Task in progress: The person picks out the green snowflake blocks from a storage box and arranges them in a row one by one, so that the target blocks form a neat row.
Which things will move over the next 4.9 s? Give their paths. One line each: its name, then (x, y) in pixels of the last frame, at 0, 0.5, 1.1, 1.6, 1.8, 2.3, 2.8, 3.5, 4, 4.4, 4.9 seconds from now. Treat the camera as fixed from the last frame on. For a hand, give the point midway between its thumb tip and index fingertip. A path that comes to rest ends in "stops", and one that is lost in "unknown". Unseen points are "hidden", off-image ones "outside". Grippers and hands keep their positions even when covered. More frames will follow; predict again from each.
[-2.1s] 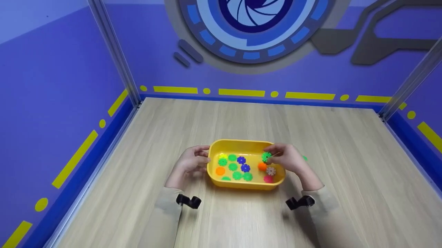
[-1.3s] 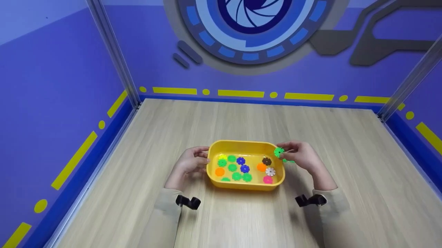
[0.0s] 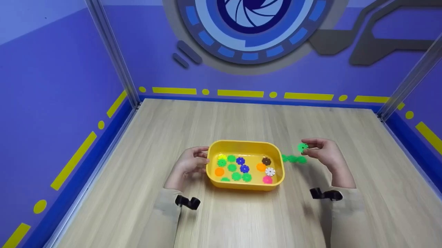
green snowflake block: (303, 147) (309, 150) (311, 156) (311, 158) stops
right hand: (305, 148) (310, 151) (313, 156) (314, 159) (314, 159) (316, 159) (318, 158) (318, 156) (315, 152) (311, 148) (302, 146)

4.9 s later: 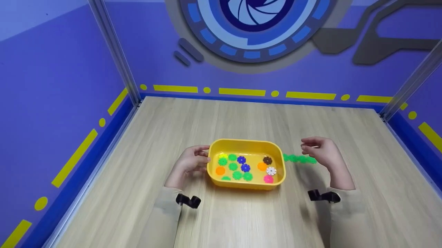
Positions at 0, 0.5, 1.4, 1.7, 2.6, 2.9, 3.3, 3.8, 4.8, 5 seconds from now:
green snowflake block: (248, 176) (248, 176) (248, 176) (248, 176) (248, 176) (250, 176) (253, 173) (256, 169) (276, 158) (281, 157)
right hand: (303, 146) (293, 147) (265, 160) (255, 169) (249, 179) (251, 178) (254, 176) (258, 171) (279, 159) (284, 157)

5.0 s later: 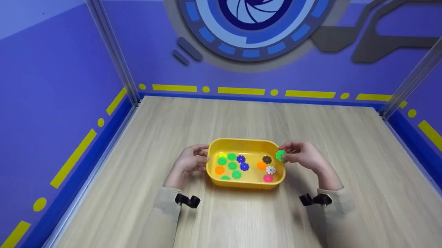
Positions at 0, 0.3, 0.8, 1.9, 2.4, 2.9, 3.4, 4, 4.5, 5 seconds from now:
green snowflake block: (280, 156) (286, 154) (298, 149) (319, 147) (322, 152) (323, 156) stops
right hand: (283, 156) (288, 153) (300, 149) (321, 147) (324, 152) (326, 156) (325, 158) (327, 157) stops

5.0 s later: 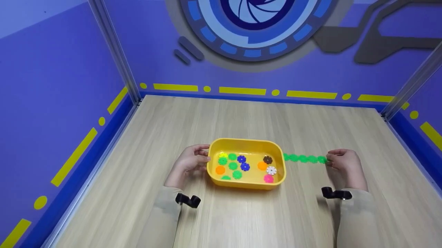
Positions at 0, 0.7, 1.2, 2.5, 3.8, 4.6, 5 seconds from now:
right hand: (330, 157) (326, 150) (318, 145) (271, 156) (238, 178) (241, 176) (244, 177)

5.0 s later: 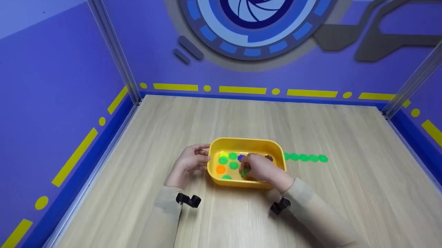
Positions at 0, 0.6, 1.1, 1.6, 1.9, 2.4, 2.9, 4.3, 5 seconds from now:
green snowflake block: (245, 172) (258, 164) (267, 159) (277, 155) (285, 151) (299, 147) (315, 145) (333, 156) (333, 158)
right hand: (245, 176) (259, 165) (269, 160) (281, 154) (288, 151) (302, 146) (319, 144) (338, 156) (339, 157)

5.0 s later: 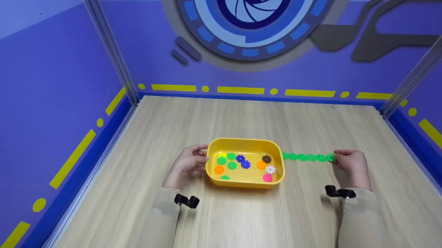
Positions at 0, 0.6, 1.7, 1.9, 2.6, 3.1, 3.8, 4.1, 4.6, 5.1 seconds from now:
right hand: (337, 156) (339, 155) (327, 142) (323, 141) (299, 143) (282, 151) (259, 176) (256, 180) (248, 179) (233, 181)

